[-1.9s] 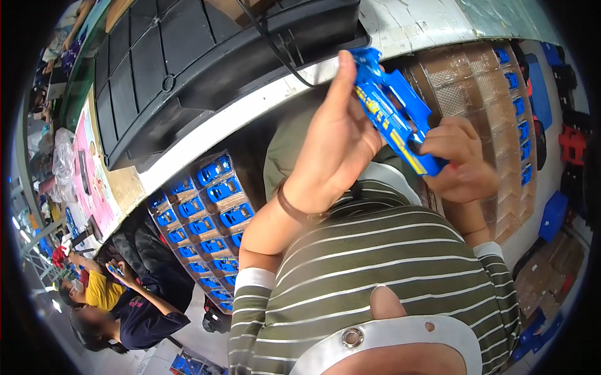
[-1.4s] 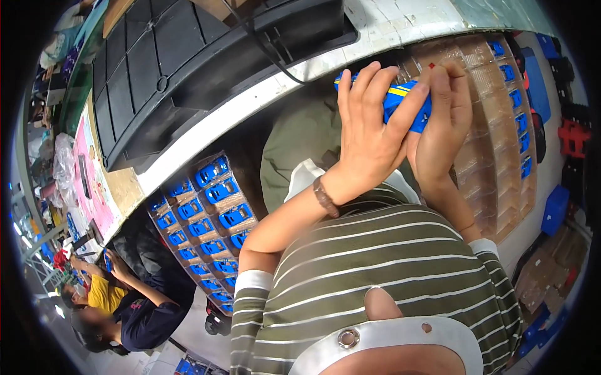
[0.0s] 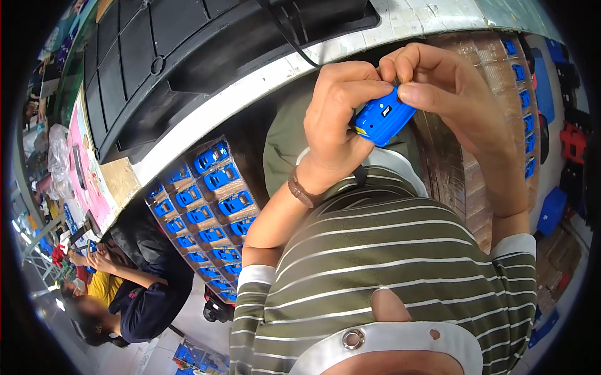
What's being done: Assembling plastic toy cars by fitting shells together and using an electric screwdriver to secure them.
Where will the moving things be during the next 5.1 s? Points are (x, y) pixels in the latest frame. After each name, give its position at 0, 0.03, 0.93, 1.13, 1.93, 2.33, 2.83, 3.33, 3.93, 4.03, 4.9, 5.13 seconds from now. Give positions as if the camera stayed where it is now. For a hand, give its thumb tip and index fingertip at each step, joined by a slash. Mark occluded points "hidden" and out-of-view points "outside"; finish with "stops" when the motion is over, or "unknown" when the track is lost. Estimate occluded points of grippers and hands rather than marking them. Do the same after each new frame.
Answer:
blue toy car shell: (383, 116) (383, 116) (367, 100) (370, 101) (414, 86) (401, 66) (417, 47) outside outside outside outside outside
left hand: (394, 103)/(386, 85) (394, 103)/(386, 85) (390, 98)/(363, 67) (394, 93)/(370, 64) outside/(357, 5) (289, 13)/(325, 21) outside outside outside outside outside outside
right hand: (406, 94)/(395, 83) (405, 94)/(396, 83) (401, 103)/(393, 52) (387, 98)/(376, 63) (418, 33)/(381, 8) (430, 41)/outside outside outside outside outside unknown

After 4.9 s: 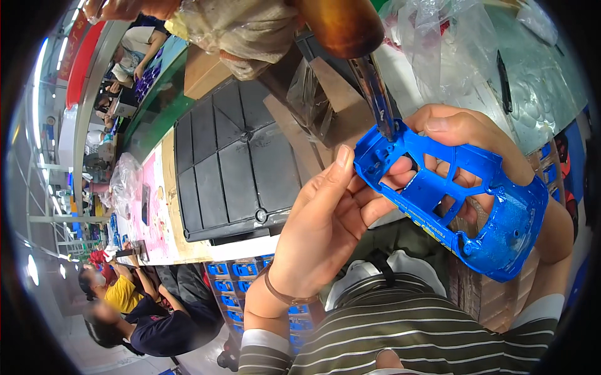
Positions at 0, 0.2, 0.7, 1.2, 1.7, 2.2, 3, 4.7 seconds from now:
blue toy car shell: (451, 195) (453, 196) (457, 196) (462, 195) (469, 192) (468, 188) (454, 169) (137, 308)
left hand: (337, 148)/(392, 150) (335, 149)/(391, 149) (341, 152)/(391, 146) (345, 148)/(390, 144) (350, 146)/(396, 141) (351, 144)/(395, 140) (371, 146)/(405, 143) (267, 271)/(263, 268)
right hand: (426, 124)/(408, 152) (429, 126)/(409, 150) (430, 118)/(409, 147) (438, 121)/(420, 150) (449, 124)/(426, 139) (450, 114)/(425, 131) (441, 115)/(433, 145) unknown

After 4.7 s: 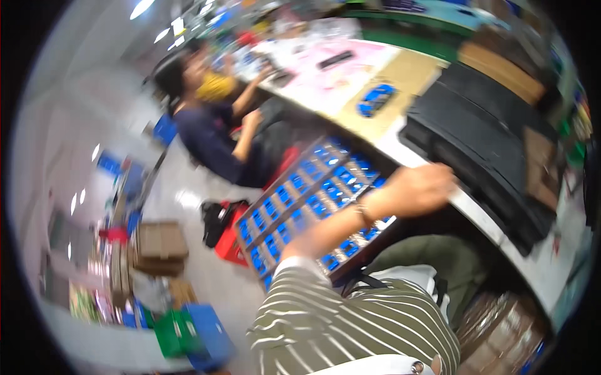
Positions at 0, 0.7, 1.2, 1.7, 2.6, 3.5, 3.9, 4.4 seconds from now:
blue toy car shell: hidden hidden (536, 330) (543, 274) (519, 263) (516, 262) (513, 260) (507, 263)
left hand: (441, 194)/(446, 188) (472, 204)/(471, 179) (490, 195)/(500, 166) (502, 224)/(512, 188) (515, 288)/(527, 259) (521, 276)/(522, 254) (519, 270)/(520, 252) (518, 264)/(522, 256)

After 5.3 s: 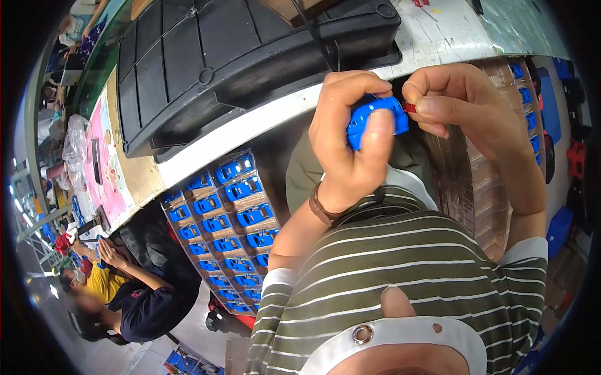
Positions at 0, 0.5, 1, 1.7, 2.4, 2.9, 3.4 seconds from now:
blue toy car shell: (377, 120) (387, 128) (388, 137) (387, 116) (396, 115) (392, 126) (387, 129)
small red plastic taillight: (409, 108) (404, 119) (404, 127) (400, 108) (405, 118) (403, 132) (400, 138)
left hand: (389, 108)/(384, 89) (385, 118)/(385, 102) (388, 124)/(388, 110) (373, 114)/(379, 88) (418, 156)/(404, 127) (404, 165)/(382, 139) (400, 171)/(394, 140)
right hand: (422, 107)/(413, 123) (417, 120)/(417, 124) (411, 122)/(414, 125) (413, 125)/(413, 85) (402, 110)/(413, 92) (392, 125)/(408, 103) (388, 128)/(400, 109)

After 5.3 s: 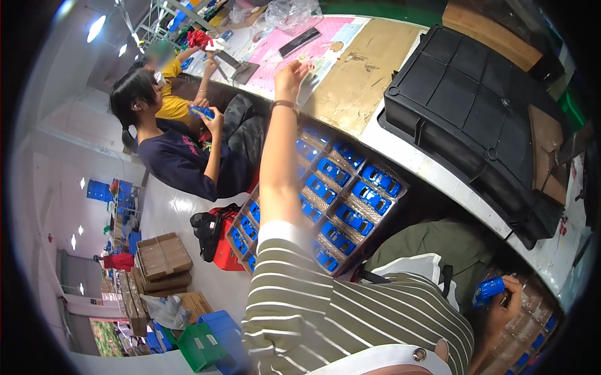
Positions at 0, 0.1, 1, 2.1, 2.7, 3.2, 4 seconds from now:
blue toy car shell: (488, 291) (488, 291) (506, 272) (520, 266) (529, 273) (529, 267) (525, 270)
small red plastic taillight: hidden hidden hidden (567, 249) (558, 253) (553, 257) (536, 269)
left hand: (295, 62)/(301, 61) (302, 65)/(309, 65) (510, 265)/(516, 254) (523, 282)/(529, 263) (531, 290)/(551, 248) (531, 285)/(547, 248) (530, 280)/(540, 261)
right hand: (499, 286)/(502, 284) (500, 287)/(503, 286) (512, 286)/(525, 276) (570, 255)/(565, 248) (563, 256)/(560, 249) (558, 263)/(553, 255) (539, 273)/(535, 270)

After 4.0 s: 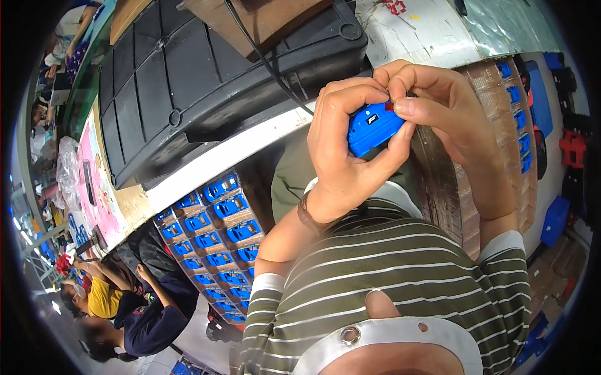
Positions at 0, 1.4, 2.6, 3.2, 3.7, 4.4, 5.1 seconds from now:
blue toy car shell: (376, 128) (336, 163) (348, 181) (340, 177) (341, 159) (384, 110) (390, 37)
small red plastic taillight: (390, 107) (356, 130) (360, 169) hidden hidden hidden hidden
left hand: (405, 120)/(382, 94) (354, 132)/(350, 122) (341, 171)/(343, 151) (326, 180)/(328, 147) (316, 177)/(341, 133) (316, 28)/(338, 32) outside/(325, 4)
right hand: (402, 108)/(394, 106) (368, 122)/(333, 132) (365, 171)/(368, 162) (355, 156)/(361, 150) (365, 155)/(356, 130) (400, 99)/(365, 35) outside

